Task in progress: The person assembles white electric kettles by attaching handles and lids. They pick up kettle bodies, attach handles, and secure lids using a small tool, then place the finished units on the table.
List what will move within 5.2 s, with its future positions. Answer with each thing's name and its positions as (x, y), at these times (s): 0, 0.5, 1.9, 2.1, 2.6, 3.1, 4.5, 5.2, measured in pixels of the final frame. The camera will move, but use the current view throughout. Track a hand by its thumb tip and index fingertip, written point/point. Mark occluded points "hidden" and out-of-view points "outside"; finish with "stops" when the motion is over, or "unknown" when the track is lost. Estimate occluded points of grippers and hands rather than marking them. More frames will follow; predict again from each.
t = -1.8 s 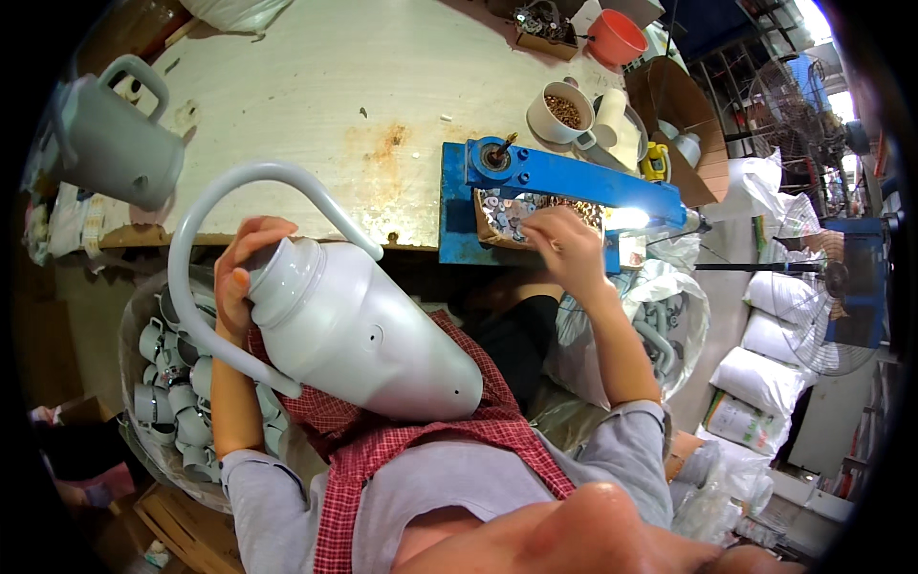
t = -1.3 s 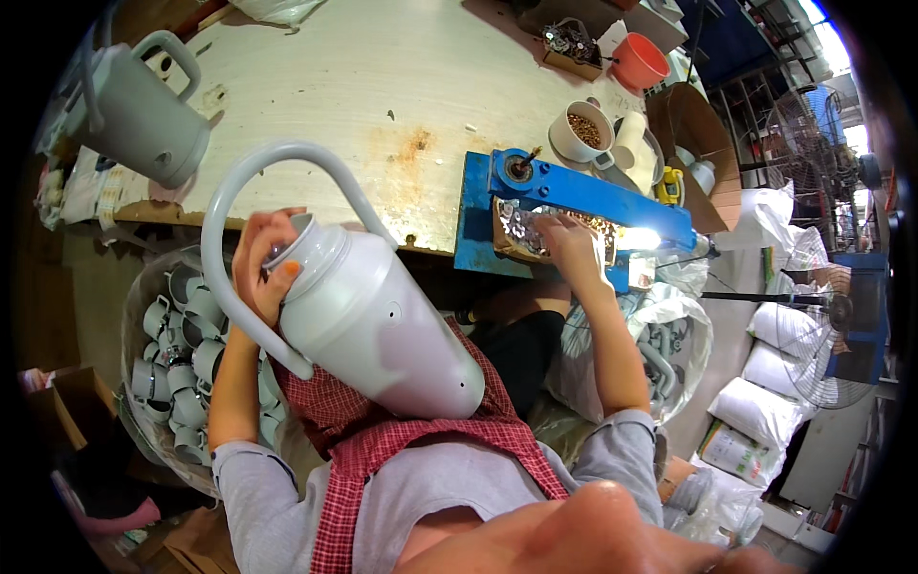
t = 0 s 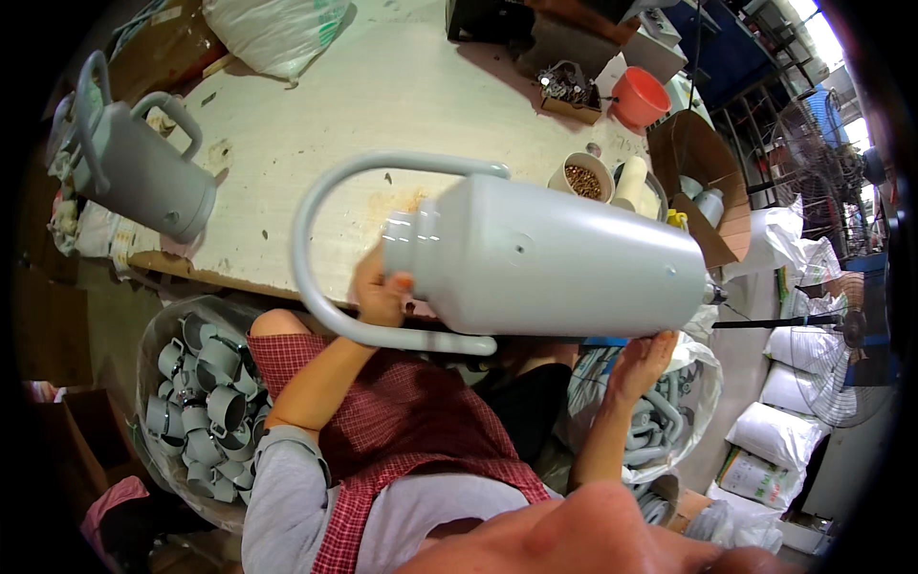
white kettle body with arched carry handle: (552, 261) (560, 255) (558, 259) (551, 258) (512, 255) (517, 255) (492, 239) (329, 275)
curved grey side handle: hidden hidden (706, 347) (674, 288) (571, 226) (572, 230) (502, 110) (215, 183)
left hand: (400, 279)/(410, 255) (413, 271)/(425, 264) (410, 254)/(419, 253) (446, 267)/(450, 254) (456, 274)/(454, 250) (463, 280)/(455, 262) (301, 226)/(328, 225) (180, 355)/(191, 329)
right hand: (667, 329)/(665, 313) (663, 322)/(659, 311) (702, 357)/(730, 336) (689, 308)/(698, 256) (572, 242)/(560, 199) (574, 247)/(556, 205) (615, 318)/(619, 312) (578, 302)/(583, 287)

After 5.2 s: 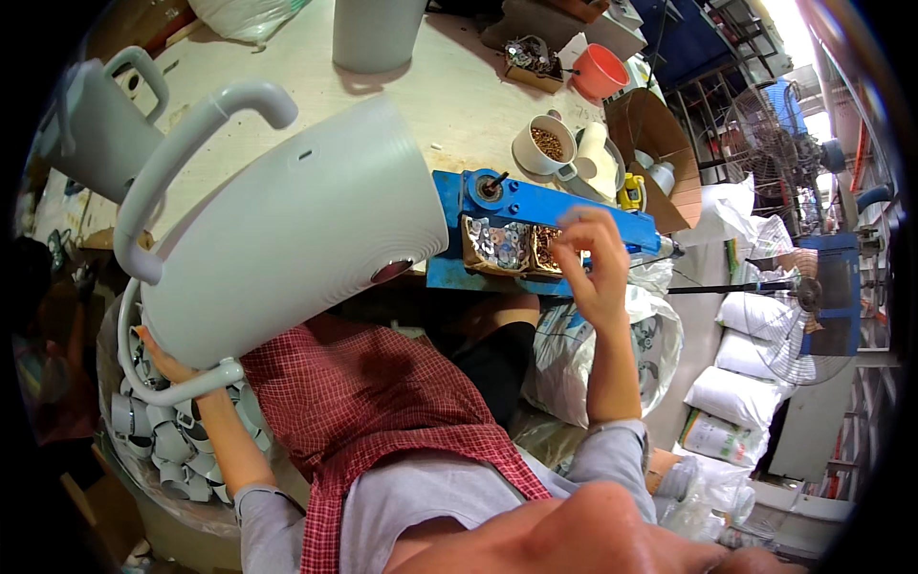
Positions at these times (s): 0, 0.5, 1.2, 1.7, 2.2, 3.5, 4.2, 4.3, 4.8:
white kettle body with arched carry handle: (294, 237) (309, 231) (300, 231) (318, 239) (372, 231) (401, 223) (321, 202) (320, 191) (303, 140)
curved grey side handle: (179, 143) (196, 135) (189, 131) (228, 140) (330, 124) (415, 145) (335, 101) (345, 87) (311, 46)
left hand: (142, 335)/(152, 307) (151, 325)/(164, 297) (145, 331)/(159, 298) (153, 319)/(176, 296) (178, 273)/(215, 269) (225, 223)/(251, 256) (238, 208)/(253, 212) (236, 204)/(251, 208) (219, 202)/(235, 199)
right hand: (557, 243)/(561, 227) (509, 176)/(509, 174) (502, 246)/(499, 234) (539, 183)/(540, 171) (539, 222)/(556, 186) (518, 178)/(514, 136) (462, 164)/(473, 129) (454, 153)/(465, 122) (563, 503)/(583, 512)

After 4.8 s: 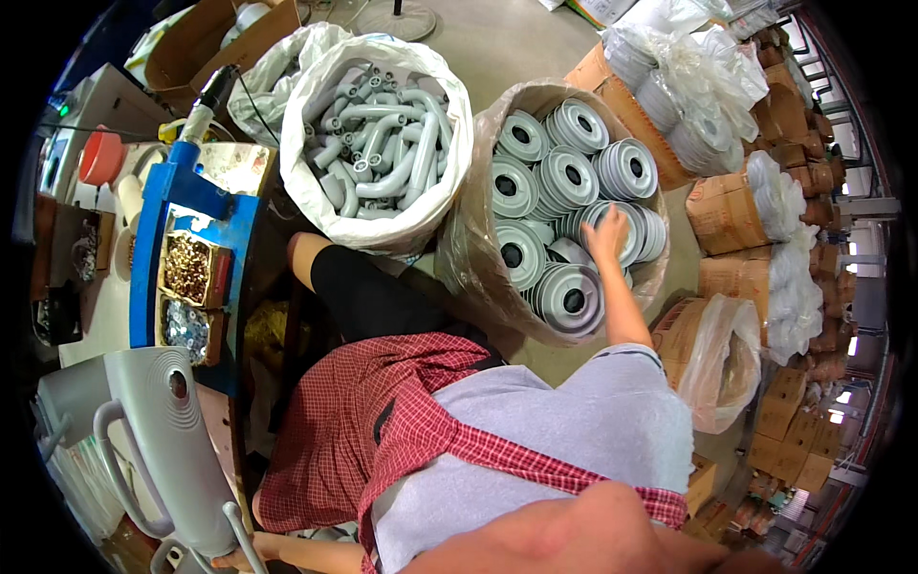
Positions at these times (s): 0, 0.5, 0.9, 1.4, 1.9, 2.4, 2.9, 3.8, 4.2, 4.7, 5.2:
white kettle body with arched carry handle: (172, 445) (201, 462) (267, 489) (254, 543) outside (128, 501) (134, 541) (142, 541) stops
white kettle body with arched carry handle: (79, 395) (79, 395) (79, 395) (79, 395) (79, 395) (79, 395) (79, 395) (186, 532) (296, 480) (292, 463) (289, 465)
curved grey side handle: (115, 474) (144, 504) (221, 537) outside (166, 530) (120, 478) (129, 524) (137, 539) (141, 546) stops
round grey threaded lid: (610, 232) (476, 93) (180, 437) (185, 407) (213, 448) (174, 469) (161, 505) (161, 513) stops
left hand: (203, 527)/(203, 512) outside/(237, 562) outside/(295, 564) outside outside outside (212, 570)/(217, 573) (268, 510)/(267, 509) (205, 550)/(191, 507) (216, 521)/(198, 485) (217, 522)/(201, 489)
right hand: (581, 223)/(604, 203) (512, 110)/(501, 91) (228, 501)/(163, 485) (203, 475)/(180, 451) (181, 476)/(167, 454) (123, 473)/(116, 465) (140, 522)/(126, 514) unknown

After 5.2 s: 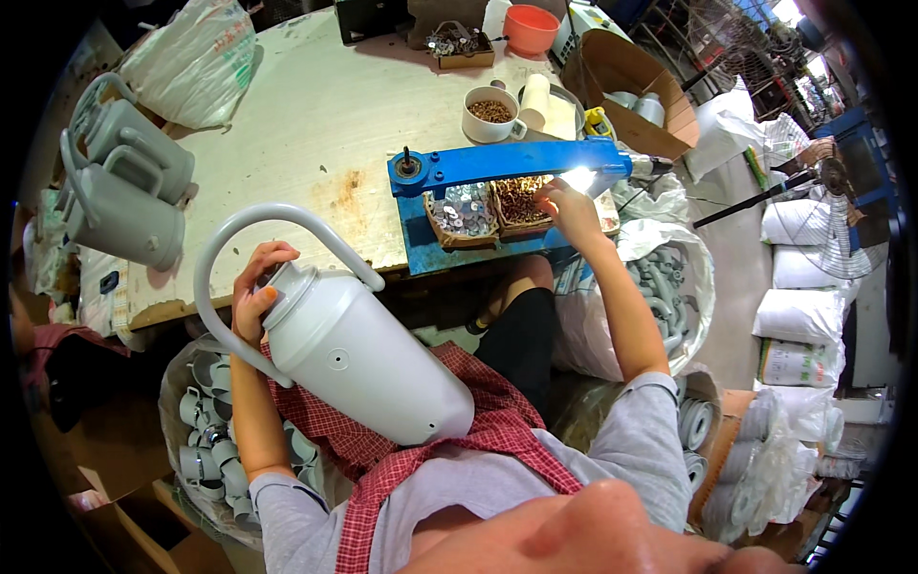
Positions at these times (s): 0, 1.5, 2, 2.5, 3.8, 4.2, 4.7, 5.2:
white kettle body with arched carry handle: (366, 356) (342, 351) (345, 355) (347, 362) (391, 191) (474, 172) (468, 185) (447, 191)
left hand: (274, 295)/(293, 259) (249, 310)/(267, 276) (251, 312)/(263, 267) (256, 318)/(258, 317) (236, 236)/(260, 227) (340, 197)/(360, 190) (325, 209)/(344, 215) (294, 200)/(318, 196)
right hand: (543, 204)/(540, 197) (420, 152)/(413, 141) (441, 157)/(435, 130) (473, 197)/(472, 191) (525, 202)/(529, 181) (597, 193)/(602, 175) (584, 196)/(588, 179) (657, 279)/(668, 270)

